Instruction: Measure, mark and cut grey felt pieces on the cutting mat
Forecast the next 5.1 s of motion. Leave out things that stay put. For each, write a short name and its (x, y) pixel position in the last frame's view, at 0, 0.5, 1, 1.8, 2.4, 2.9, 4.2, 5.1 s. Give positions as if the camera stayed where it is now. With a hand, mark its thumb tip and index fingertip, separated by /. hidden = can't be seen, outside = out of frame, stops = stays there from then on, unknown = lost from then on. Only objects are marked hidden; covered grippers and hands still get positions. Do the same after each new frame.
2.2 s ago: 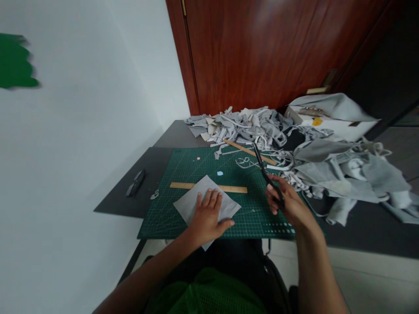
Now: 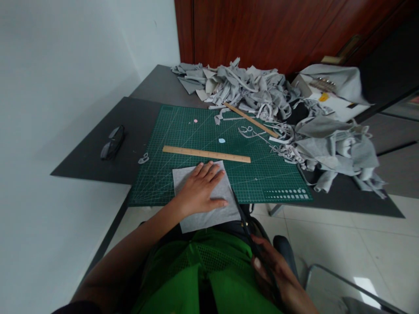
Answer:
black scissors: (247, 228) (247, 226) (246, 224) (244, 221) (242, 213) (241, 211) (236, 203) (232, 195)
left hand: (227, 204)/(224, 173) (227, 205)/(224, 173) (227, 205)/(221, 171) (228, 207)/(221, 171) (229, 210)/(219, 168) (229, 212)/(218, 169) stops

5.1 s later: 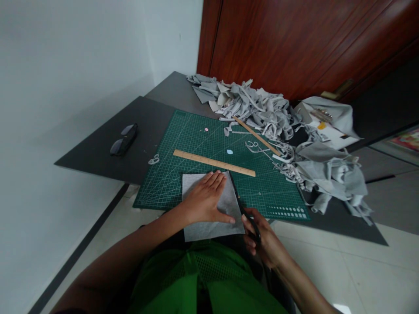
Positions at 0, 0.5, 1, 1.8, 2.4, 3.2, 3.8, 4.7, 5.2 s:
grey felt square: (211, 207) (211, 207) (210, 204) (215, 188) (215, 182) (205, 215) (206, 213) stops
black scissors: (241, 207) (242, 209) (257, 206) (278, 178) (275, 176) (254, 230) (244, 219) (241, 216) (241, 218)
wooden ruler: (215, 163) (215, 163) (215, 163) (215, 163) (215, 154) stops
left hand: (235, 225)/(226, 178) (235, 224)/(226, 178) (222, 189)/(213, 171) (225, 166)/(220, 163) (222, 166)/(219, 143) (234, 206)/(223, 187) (226, 194)/(228, 183) stops
right hand: (241, 214)/(242, 215) (242, 218)/(242, 213) (264, 222)/(261, 219) (272, 188)/(279, 184) (270, 186)/(276, 179) (269, 255)/(257, 241) (253, 238)/(246, 231) (245, 232)/(241, 226) (241, 235)/(239, 227)

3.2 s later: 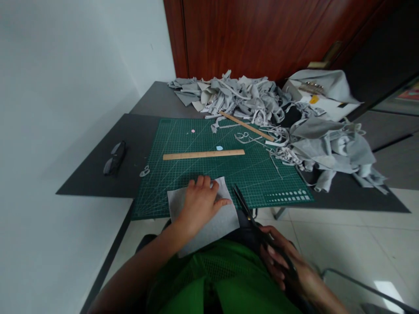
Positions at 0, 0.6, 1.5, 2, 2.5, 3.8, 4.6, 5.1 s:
grey felt square: (202, 215) (202, 213) (203, 212) (204, 212) (204, 213) (205, 212) (204, 214) (217, 198)
black scissors: (252, 222) (238, 212) (234, 209) (233, 211) (232, 212) (239, 200) (261, 183) (264, 155)
left hand: (229, 201)/(216, 184) (219, 191)/(221, 179) (221, 193)/(221, 180) (221, 193)/(220, 180) (222, 194)/(221, 181) (222, 198)/(218, 192) (219, 195)/(211, 183) (223, 171)/(218, 170)
right hand: (266, 245)/(258, 232) (248, 231)/(244, 224) (240, 226)/(239, 220) (237, 229)/(238, 222) (238, 231)/(238, 222) (253, 211)/(255, 210) (260, 195)/(268, 188) (265, 168)/(266, 161)

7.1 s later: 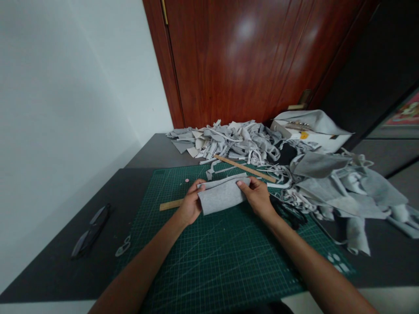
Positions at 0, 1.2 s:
left hand: (202, 182)/(206, 183) (215, 192)/(206, 178)

